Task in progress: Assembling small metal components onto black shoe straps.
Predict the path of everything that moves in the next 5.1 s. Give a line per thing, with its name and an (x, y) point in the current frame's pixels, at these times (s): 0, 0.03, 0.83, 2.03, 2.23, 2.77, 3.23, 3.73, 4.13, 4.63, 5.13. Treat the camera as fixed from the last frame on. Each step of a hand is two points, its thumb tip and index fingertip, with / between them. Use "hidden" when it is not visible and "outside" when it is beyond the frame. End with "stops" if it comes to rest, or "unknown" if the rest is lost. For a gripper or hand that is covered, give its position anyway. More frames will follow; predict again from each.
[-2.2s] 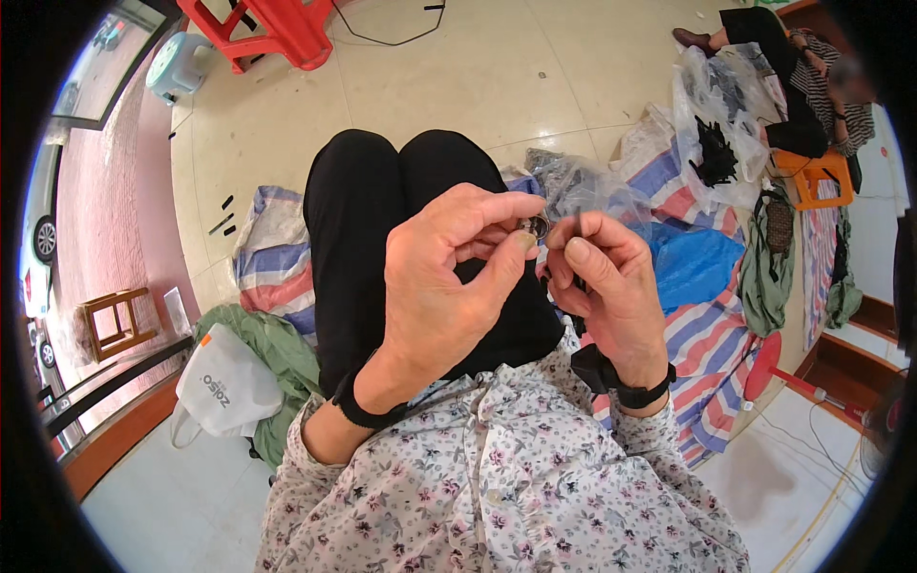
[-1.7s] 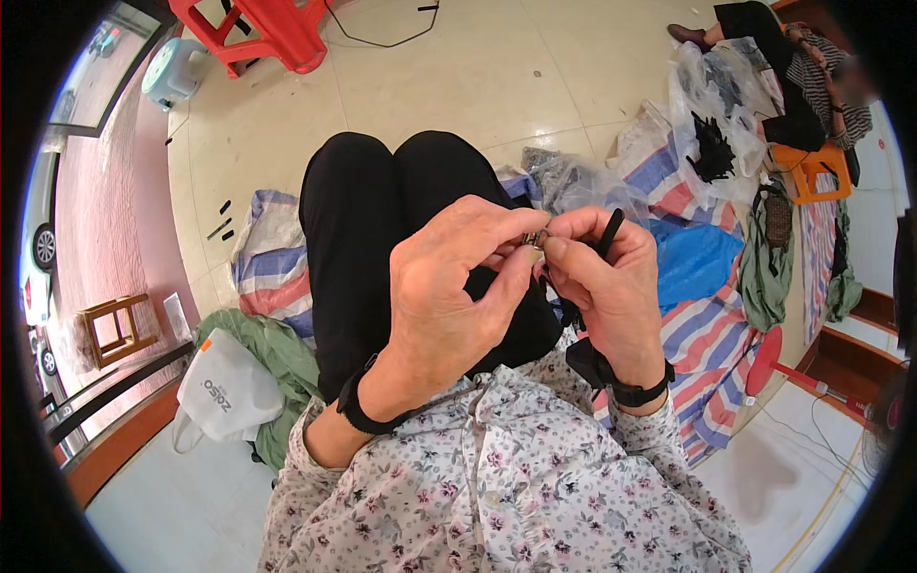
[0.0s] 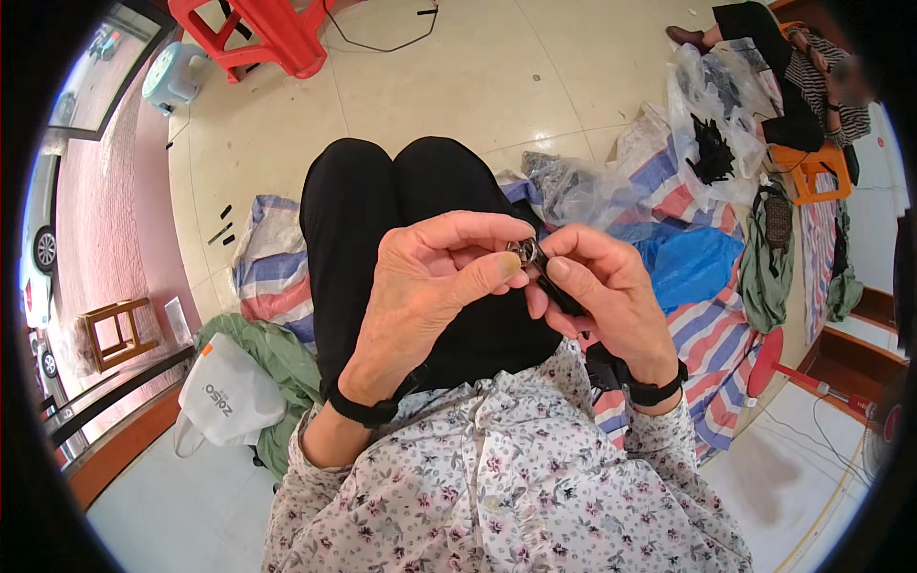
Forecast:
black shoe strap: (557, 291) (557, 291) (557, 302) (535, 275) (528, 275) (531, 280) (525, 289) (484, 381) (481, 415) (498, 419) (490, 391)
small metal buckle: (526, 252) (526, 252) (527, 271) (515, 255) (507, 258) (514, 267) (514, 282) (479, 368) (456, 422) hidden hidden
left hand: (512, 260)/(518, 229) (511, 261)/(518, 229) (515, 277)/(525, 248) (496, 244)/(498, 241) (501, 241)/(495, 247) (491, 236)/(476, 255) (486, 247)/(470, 271) (451, 384)/(434, 392) (449, 425)/(437, 439) (464, 428)/(454, 436) (451, 402)/(447, 419)
right hand: (558, 257)/(538, 270) (559, 258)/(539, 271) (552, 270)/(539, 284) (508, 284)/(522, 245) (494, 270)/(513, 238) (504, 275)/(517, 260) (502, 297)/(509, 283) (458, 397)/(453, 374) (458, 440)/(449, 418) (465, 443)/(472, 424) (464, 418)/(464, 398)

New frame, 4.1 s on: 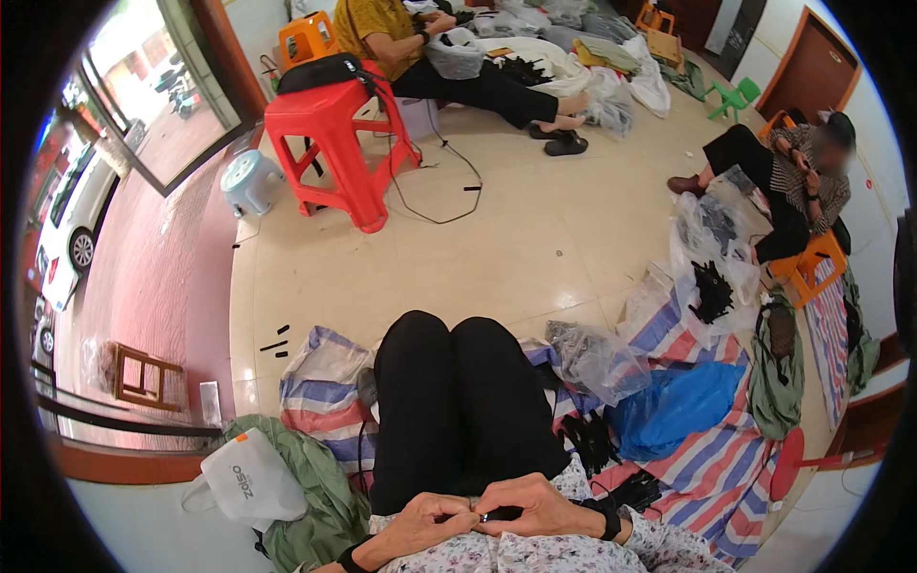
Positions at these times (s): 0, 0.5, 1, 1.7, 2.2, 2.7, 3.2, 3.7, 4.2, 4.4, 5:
black shoe strap: (503, 513) (516, 513) (511, 494) (502, 486) (488, 480) (497, 468) (475, 475) (473, 464) (480, 471) (478, 474) (497, 463)
left hand: (478, 518)/(466, 531) (489, 522)/(479, 531) (480, 501)/(474, 519) (480, 497)/(490, 484) (466, 493)/(469, 480) (464, 491)/(469, 473) (470, 481)/(473, 465) (468, 472)/(473, 459) (468, 475)/(470, 464) (469, 473)/(472, 466) (407, 440)/(416, 447)
right hand: (483, 530)/(478, 513) (490, 527)/(496, 514) (490, 513)/(492, 497) (488, 501)/(485, 484) (477, 499)/(474, 481) (482, 482)/(478, 474) (479, 475)/(473, 471) (475, 470)/(471, 464) (477, 477)/(474, 468) (480, 474)/(475, 470) (495, 457)/(486, 456)

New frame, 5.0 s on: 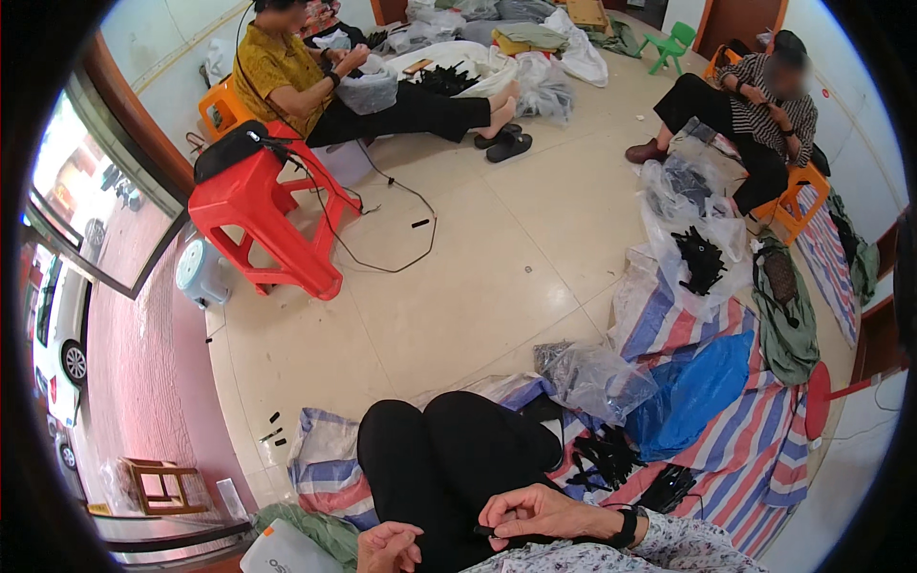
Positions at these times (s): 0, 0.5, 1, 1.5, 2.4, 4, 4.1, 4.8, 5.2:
right hand: (500, 531)/(492, 530) (498, 523)/(485, 524) (495, 512)/(487, 514) stops

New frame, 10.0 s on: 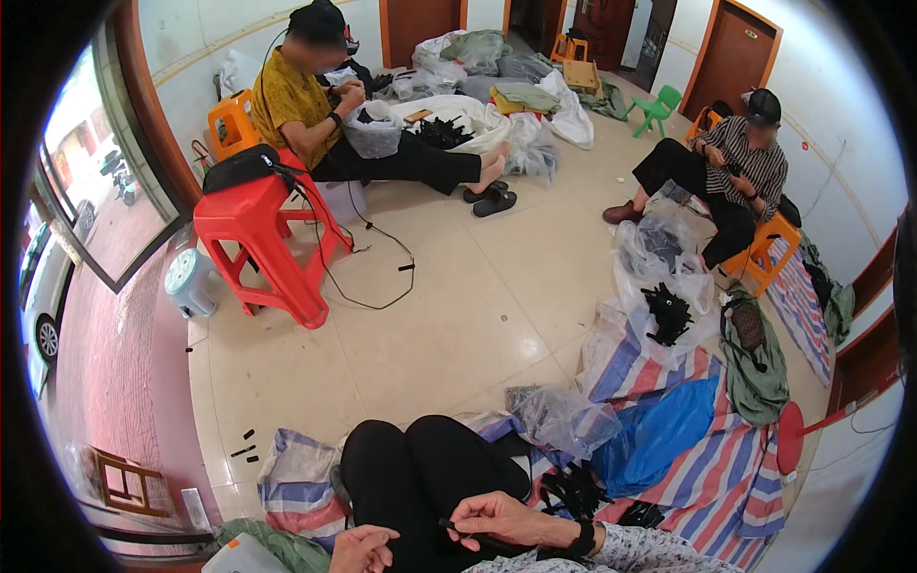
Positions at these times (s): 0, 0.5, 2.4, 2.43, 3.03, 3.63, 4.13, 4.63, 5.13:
left hand: (378, 535)/(399, 539) (378, 533)/(397, 537) (380, 533)/(399, 537) (380, 533)/(399, 537) (380, 531)/(396, 532) (383, 530)/(401, 533) (384, 532)/(401, 536) (436, 537)/(444, 524) (472, 546)/(468, 525)

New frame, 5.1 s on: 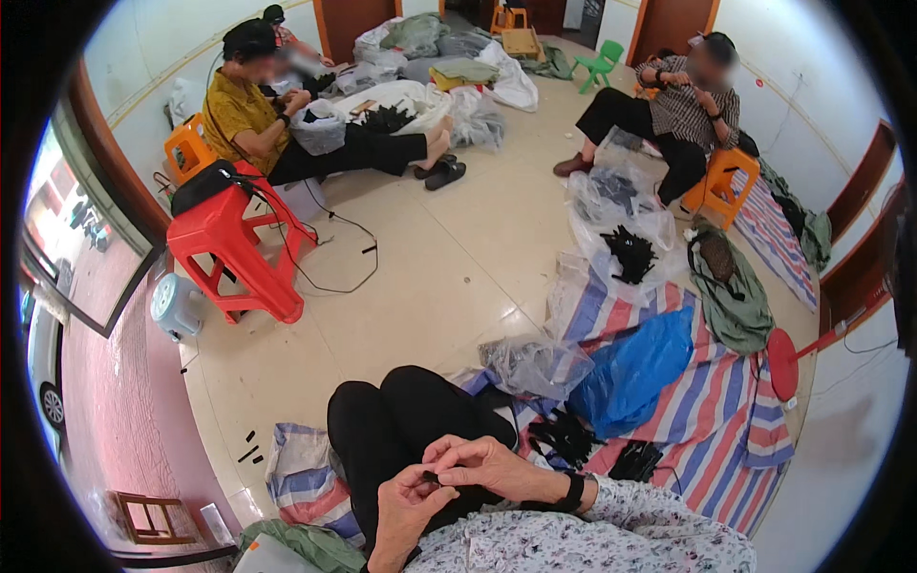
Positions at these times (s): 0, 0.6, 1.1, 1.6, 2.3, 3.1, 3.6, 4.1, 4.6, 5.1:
black shoe strap: (437, 478) (446, 480) (440, 490) (446, 488) (456, 518) (470, 499) (459, 513) (457, 516) stops
left hand: (450, 488)/(445, 469) (458, 489)/(455, 480) (459, 487)/(448, 476) (447, 498)/(441, 484) (452, 525)/(452, 513) (460, 505)/(460, 490) (459, 515)/(458, 504) (451, 516)/(452, 505) (454, 523)/(453, 513) (457, 530)/(455, 519)
right hand: (446, 477)/(435, 477) (453, 481)/(443, 478) (458, 487)/(446, 480) (467, 483)/(456, 474) (467, 517)/(466, 522) (478, 493)/(476, 488) (465, 503)/(466, 509) (461, 504)/(465, 511) (464, 509)/(465, 516) unknown

